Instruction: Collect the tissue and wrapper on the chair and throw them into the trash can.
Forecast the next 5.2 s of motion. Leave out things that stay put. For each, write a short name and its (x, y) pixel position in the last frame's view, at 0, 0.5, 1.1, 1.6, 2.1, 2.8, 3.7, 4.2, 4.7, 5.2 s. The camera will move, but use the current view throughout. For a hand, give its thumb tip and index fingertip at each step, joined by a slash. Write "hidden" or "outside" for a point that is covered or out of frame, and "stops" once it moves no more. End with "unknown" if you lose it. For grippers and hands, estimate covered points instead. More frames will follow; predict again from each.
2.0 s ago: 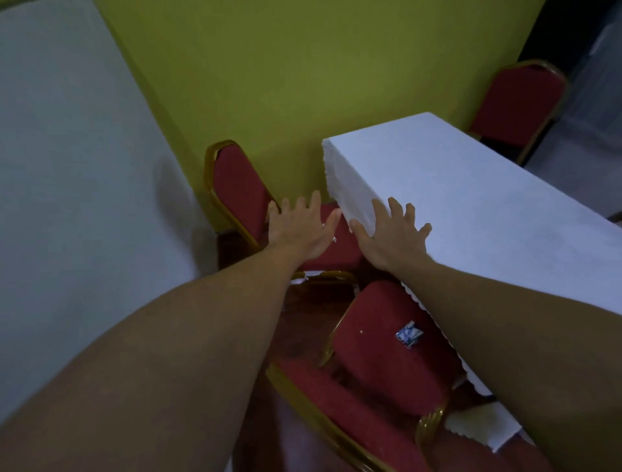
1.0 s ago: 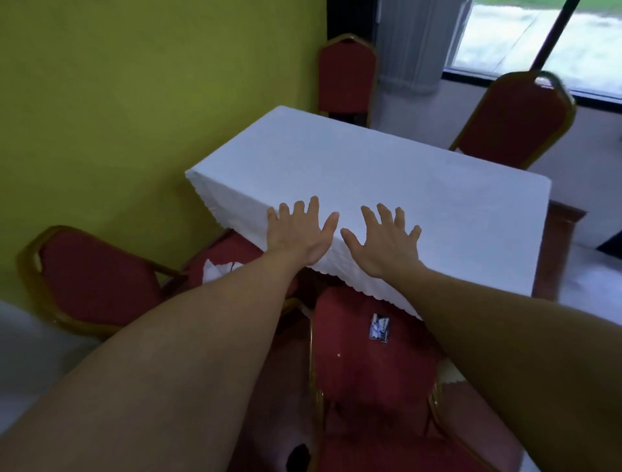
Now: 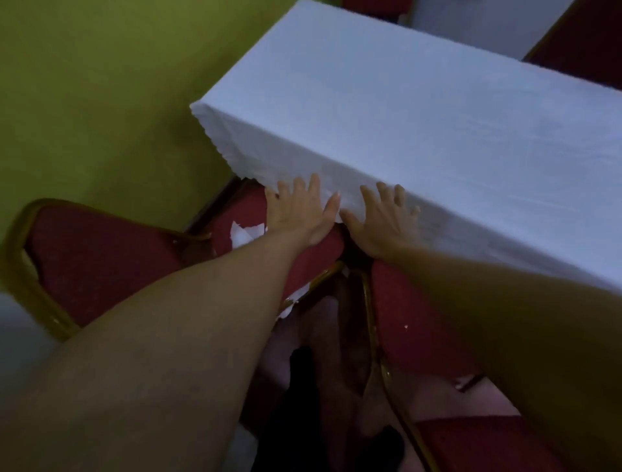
crumpled white tissue: (247, 235) (247, 235) (264, 249) (307, 263) (407, 287) (427, 302) (514, 311) (608, 315) outside outside
blue and silver wrapper: (442, 296) (442, 296) (442, 296) (442, 296) (442, 296) (441, 289) (568, 298) outside outside outside
left hand: (337, 195)/(313, 175) (263, 232)/(250, 219) (263, 261)/(256, 239) (301, 265)/(302, 257) (407, 288)/(411, 279) (427, 308)/(433, 297) (538, 311)/(550, 295) outside outside outside
right hand: (342, 209)/(364, 185) (269, 239)/(284, 219) (261, 264)/(267, 244) (310, 266)/(309, 257) (409, 295)/(410, 286) (434, 302)/(441, 295) (541, 332)/(547, 316) outside outside outside

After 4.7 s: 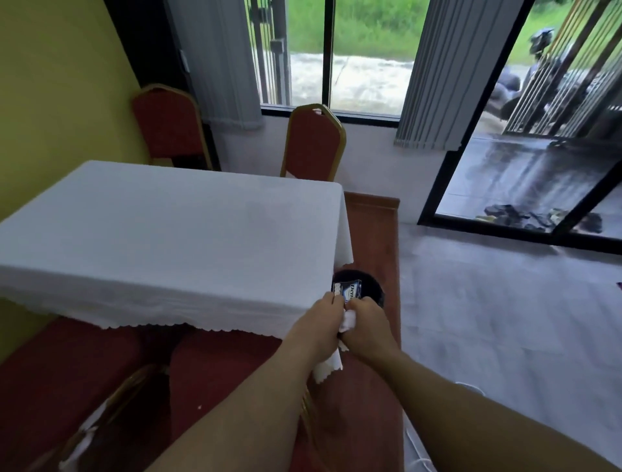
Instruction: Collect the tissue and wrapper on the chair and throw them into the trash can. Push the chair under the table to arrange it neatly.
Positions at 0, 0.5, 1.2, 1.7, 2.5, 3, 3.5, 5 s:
crumpled white tissue: (347, 320) (354, 302) (364, 306) (353, 308) (353, 309) (353, 309) (353, 309) hidden
blue and silver wrapper: (348, 291) (356, 266) (373, 261) (366, 281) hidden hidden hidden hidden
left hand: (328, 326)/(341, 308) (341, 295)/(350, 276) (371, 277)/(368, 264) (357, 291)/(353, 278) (359, 282)/(360, 271) (369, 234)/(364, 233) (290, 211)/(277, 207) (55, 311)/(50, 300)
right hand: (342, 325)/(346, 321) (351, 293)/(353, 289) (371, 280)/(371, 272) (360, 295)/(363, 289) (360, 286)/(363, 274) (366, 246)/(364, 240) (289, 222)/(291, 201) (61, 324)/(93, 297)

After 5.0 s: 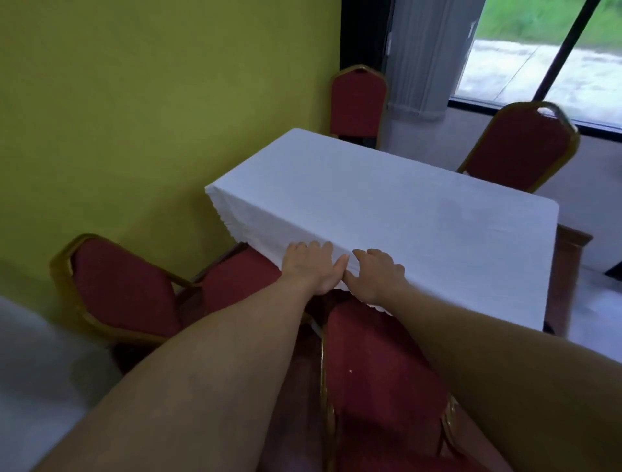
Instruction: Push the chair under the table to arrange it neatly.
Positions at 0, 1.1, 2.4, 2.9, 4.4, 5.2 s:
red chair with gold frame: (209, 297) (209, 297) (209, 297) (209, 297) (244, 309) (258, 303)
left hand: (344, 256)/(326, 244) (246, 228)/(242, 226) (177, 250)/(177, 245) (132, 267)/(138, 254) (166, 284)/(160, 280) (184, 273)/(174, 265)
right hand: (342, 268)/(355, 252) (246, 235)/(264, 225) (182, 260)/(207, 263) (142, 300)/(163, 318) (195, 307)/(213, 326) (215, 296)/(241, 318)

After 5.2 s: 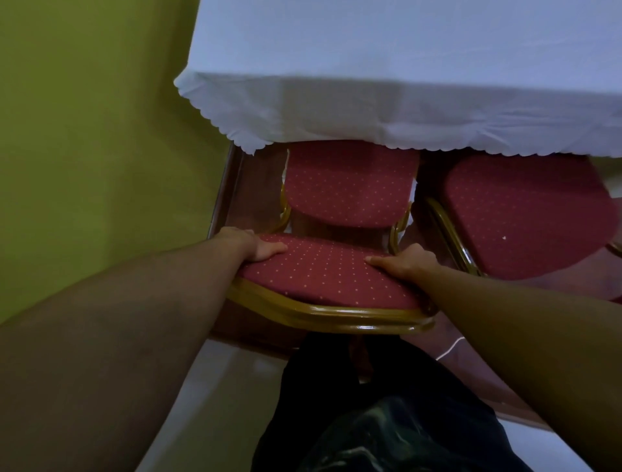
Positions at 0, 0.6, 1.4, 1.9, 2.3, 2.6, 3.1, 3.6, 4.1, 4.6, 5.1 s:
red chair with gold frame: (544, 253) (544, 253) (544, 253) (544, 253) (544, 253) (544, 253) (544, 253) (545, 260) (549, 259) (534, 249) (508, 234)
left hand: (289, 245)/(248, 237) (331, 254)/(287, 239) (464, 242)/(432, 214) (562, 262)/(519, 233) outside/(619, 236) outside outside outside outside outside/(583, 317) (592, 287)/(515, 274)
right hand: (366, 255)/(401, 259) (372, 260)/(391, 265) (482, 236)/(505, 227) (602, 258)/(620, 252) outside outside outside outside outside outside outside

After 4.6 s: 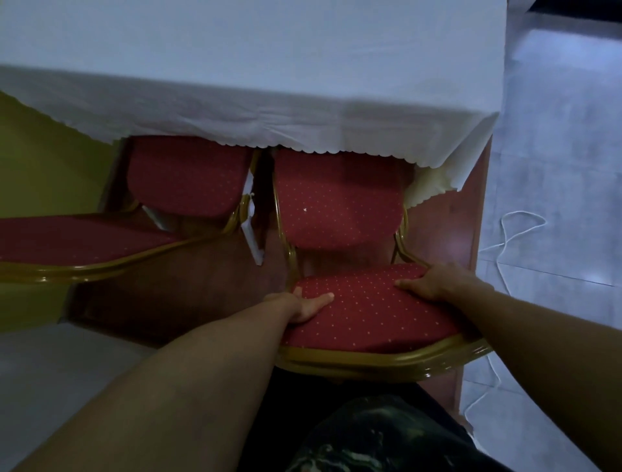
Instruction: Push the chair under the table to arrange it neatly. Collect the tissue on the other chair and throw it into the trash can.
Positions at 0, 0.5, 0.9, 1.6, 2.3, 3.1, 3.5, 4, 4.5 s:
red chair with gold frame: (342, 238) (320, 224) (314, 223) (313, 226) (322, 243) (322, 243) (322, 243) (322, 243) hidden
left hand: (334, 292)/(298, 287) (273, 257)/(247, 250) (254, 255)/(231, 244) (254, 262)/(229, 253) (287, 238)/(267, 216) outside/(597, 83) outside outside outside
right hand: (389, 279)/(425, 286) (332, 261)/(374, 271) (318, 262)/(359, 273) (317, 269)/(358, 281) (332, 253)/(355, 266) outside outside outside outside

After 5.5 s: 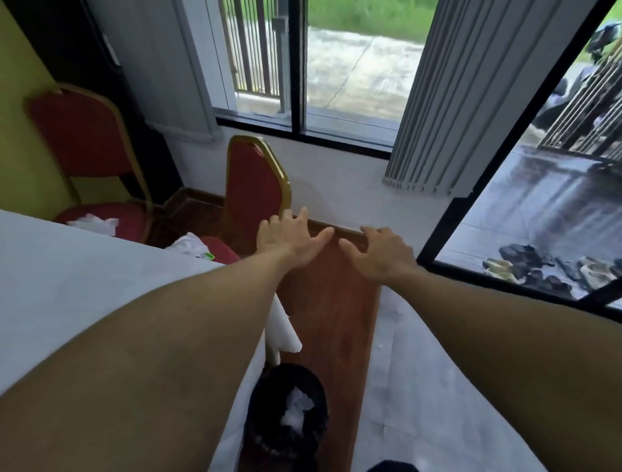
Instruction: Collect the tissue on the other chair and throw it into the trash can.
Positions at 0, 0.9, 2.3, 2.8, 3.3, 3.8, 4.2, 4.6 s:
left hand: (331, 227)/(302, 207) (272, 141)/(244, 140) (207, 85)/(185, 92) (179, 88)/(157, 100) (138, 86)/(114, 98) (100, 105)/(79, 121) (79, 112)/(61, 129) (73, 136)/(45, 150)
right hand: (339, 238)/(362, 228) (275, 142)/(282, 139) (214, 86)/(214, 86) (185, 90)/(177, 92) (143, 87)/(131, 87) (117, 106)/(95, 115) (93, 112)/(71, 123) (83, 136)/(58, 139)

